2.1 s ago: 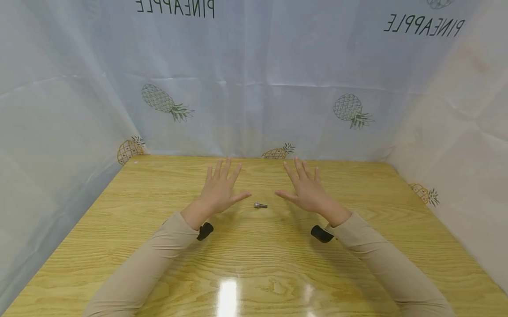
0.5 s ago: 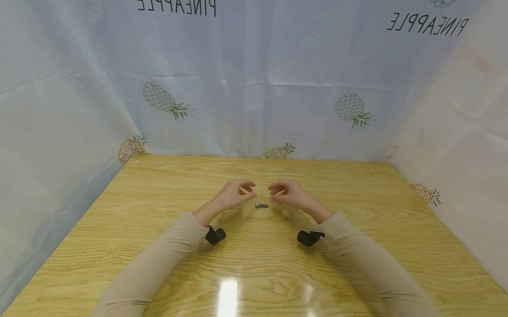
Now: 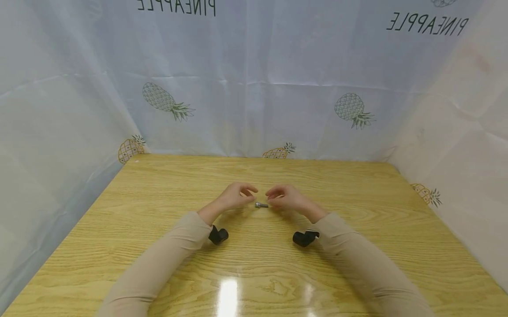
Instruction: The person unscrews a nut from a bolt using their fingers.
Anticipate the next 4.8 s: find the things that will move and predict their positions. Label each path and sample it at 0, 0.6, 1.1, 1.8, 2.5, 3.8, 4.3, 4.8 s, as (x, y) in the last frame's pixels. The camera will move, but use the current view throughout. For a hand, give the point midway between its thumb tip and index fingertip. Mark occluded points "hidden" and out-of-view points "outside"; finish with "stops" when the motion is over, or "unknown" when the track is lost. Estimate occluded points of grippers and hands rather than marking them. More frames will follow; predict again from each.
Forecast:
silver metal bolt: (262, 205) (262, 205) (262, 205) (261, 206) (261, 196) (263, 185) stops
small silver hex nut: (260, 205) (260, 205) (260, 205) (259, 205) (260, 196) (262, 185) stops
left hand: (256, 197) (257, 203) (257, 205) (257, 207) (258, 198) (260, 185) stops
right hand: (267, 200) (266, 206) (265, 208) (265, 209) (265, 200) (264, 187) stops

